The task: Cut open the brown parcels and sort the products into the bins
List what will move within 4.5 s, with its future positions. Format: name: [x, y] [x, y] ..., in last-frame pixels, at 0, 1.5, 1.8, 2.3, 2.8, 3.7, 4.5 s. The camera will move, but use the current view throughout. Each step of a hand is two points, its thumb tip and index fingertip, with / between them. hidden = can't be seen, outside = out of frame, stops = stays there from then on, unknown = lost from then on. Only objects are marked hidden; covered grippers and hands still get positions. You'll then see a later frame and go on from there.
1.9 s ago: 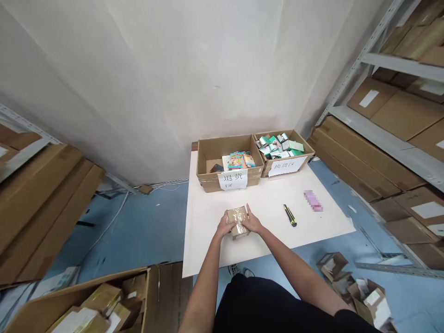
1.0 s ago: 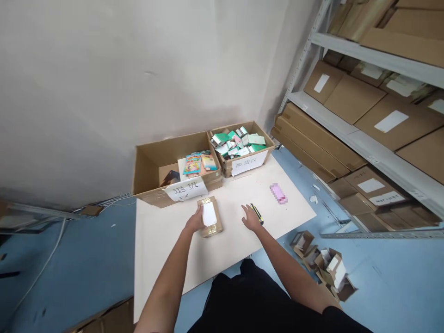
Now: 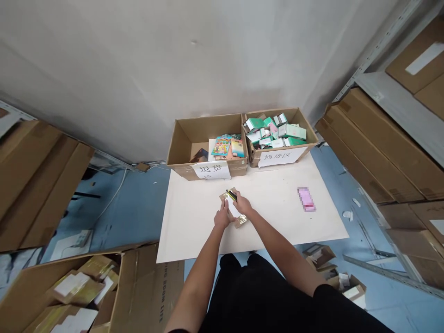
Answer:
black and yellow utility knife: [232, 196] [255, 198] [257, 208] [255, 210] [257, 216] [248, 188] [259, 197]
left hand: [238, 219]/[227, 200] [232, 222]/[231, 213] [233, 219]/[233, 208] [234, 220]/[233, 209] [232, 220]/[231, 209] [224, 221]/[229, 209] [240, 221]/[237, 209]
right hand: [235, 202]/[233, 194] [255, 202]/[258, 195] [260, 213]/[257, 204] [259, 217]/[255, 207] [260, 222]/[256, 213] [242, 192]/[251, 185] [260, 201]/[258, 191]

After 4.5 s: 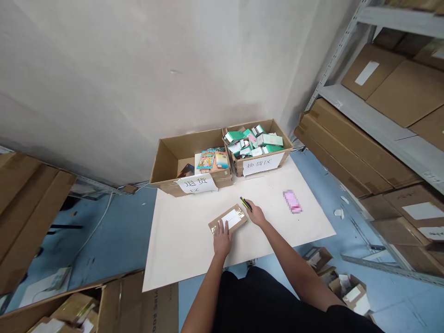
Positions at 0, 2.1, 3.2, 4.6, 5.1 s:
small brown cardboard parcel: [228, 221] [237, 221] [204, 237] [211, 223] [216, 220]
black and yellow utility knife: [246, 203] hidden [218, 233] [213, 222] [235, 226]
left hand: [230, 230]/[227, 219] [233, 234]/[230, 223] [200, 248]/[198, 235] [209, 237]/[207, 214] [217, 233]/[210, 216]

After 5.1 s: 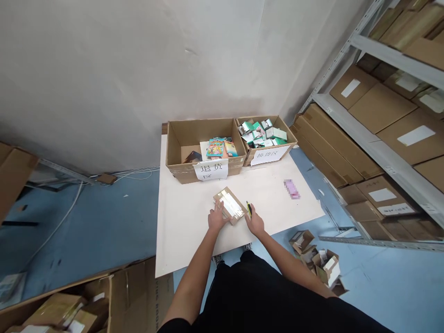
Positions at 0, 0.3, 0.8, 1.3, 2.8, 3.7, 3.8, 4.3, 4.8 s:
small brown cardboard parcel: [230, 205] [236, 203] [239, 203] stops
black and yellow utility knife: [249, 210] [252, 191] [260, 199] [256, 198] [255, 202] [257, 188] [252, 184] [259, 196] [271, 203]
left hand: [231, 218]/[223, 202] [243, 215]/[232, 207] [240, 209]/[236, 200] [239, 209]/[235, 201] [235, 206]/[232, 196] [241, 212]/[237, 201] [242, 211]/[236, 204] [241, 211]/[236, 204] [242, 208]/[235, 202]
right hand: [247, 216]/[251, 205] [246, 198]/[252, 188] [261, 199]/[257, 195] [259, 200]/[255, 195] [251, 205]/[257, 197] [251, 196]/[257, 185] [250, 190]/[255, 180] [260, 199]/[255, 194] [269, 202]/[268, 202]

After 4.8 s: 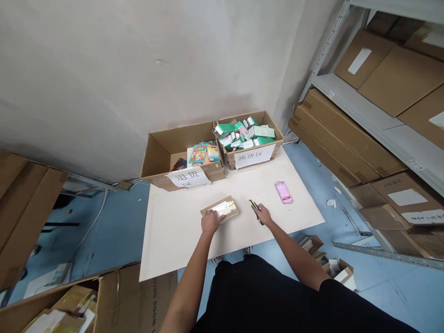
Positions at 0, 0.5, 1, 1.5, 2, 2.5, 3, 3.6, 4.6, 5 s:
small brown cardboard parcel: [221, 210] [217, 212] [212, 216] [203, 221] [200, 221] [197, 221] [200, 218] [201, 221] [197, 225] [183, 225]
green product box: hidden hidden hidden hidden hidden hidden [214, 219] [215, 219] [207, 222] [187, 222]
left hand: [221, 216]/[216, 210] [213, 216]/[206, 209] [211, 221]/[206, 216] [201, 221]/[205, 224] [213, 233]/[217, 231] [211, 233]/[214, 234] [209, 237]/[211, 238] [207, 239]/[210, 238] [207, 239]/[211, 234] [197, 237]/[200, 228]
right hand: [252, 209]/[253, 209] [240, 208]/[245, 202] [219, 213]/[228, 201] [217, 218]/[225, 203] [227, 215]/[226, 211] [223, 210]/[221, 197] [216, 215]/[213, 207] [215, 219]/[218, 215] [206, 217]/[210, 207] [193, 216]/[192, 206]

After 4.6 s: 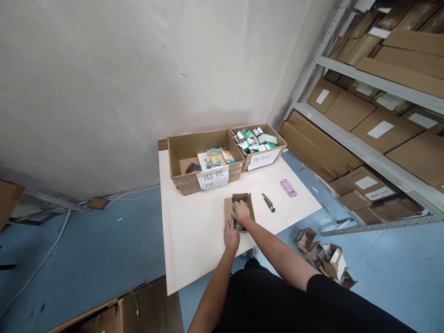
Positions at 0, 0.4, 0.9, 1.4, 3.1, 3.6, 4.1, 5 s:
small brown cardboard parcel: [240, 213] [227, 213] [216, 216] [203, 216] stops
green product box: [237, 216] [226, 213] [216, 203] [236, 196] [243, 204] stops
white bottle with silver lid: hidden hidden hidden hidden [243, 195] [245, 187] [244, 177] [252, 178]
left hand: [237, 233]/[239, 228] [226, 234]/[228, 225] [214, 233]/[216, 229] [203, 236]/[204, 235] unknown
right hand: [235, 212]/[236, 203] [229, 208]/[227, 199] [221, 200]/[220, 190] [239, 193]/[238, 185] [242, 197]/[245, 189] [245, 179]/[250, 173] [243, 195]/[251, 168] [253, 191]/[256, 167]

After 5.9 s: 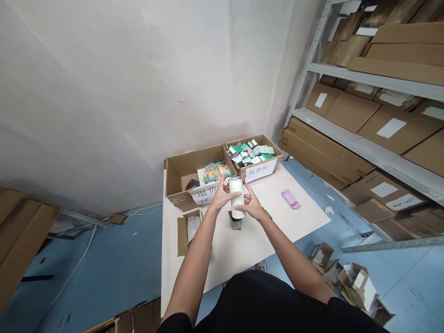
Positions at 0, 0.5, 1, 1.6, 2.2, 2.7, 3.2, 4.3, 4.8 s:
green product box: [236, 222] [236, 222] [236, 222] [236, 221] [233, 220] [233, 216] [240, 184] [248, 141] [248, 146]
white bottle with silver lid: [237, 198] [237, 198] [233, 201] [234, 211] [234, 218] hidden hidden hidden hidden
left hand: [241, 193]/[223, 172] [240, 194]/[225, 175] [236, 197]/[231, 182] [236, 213]/[234, 200] [227, 215]/[224, 211] [235, 222]/[229, 212] [240, 188]/[234, 179] [244, 141]/[237, 133] [212, 191]/[209, 183]
right hand: [235, 207]/[245, 183] [235, 208]/[244, 184] [242, 212]/[243, 205] [240, 210]/[242, 218] [239, 215]/[239, 216] [235, 223]/[238, 217] [241, 188]/[244, 184] [256, 142]/[255, 134] [221, 187]/[218, 179]

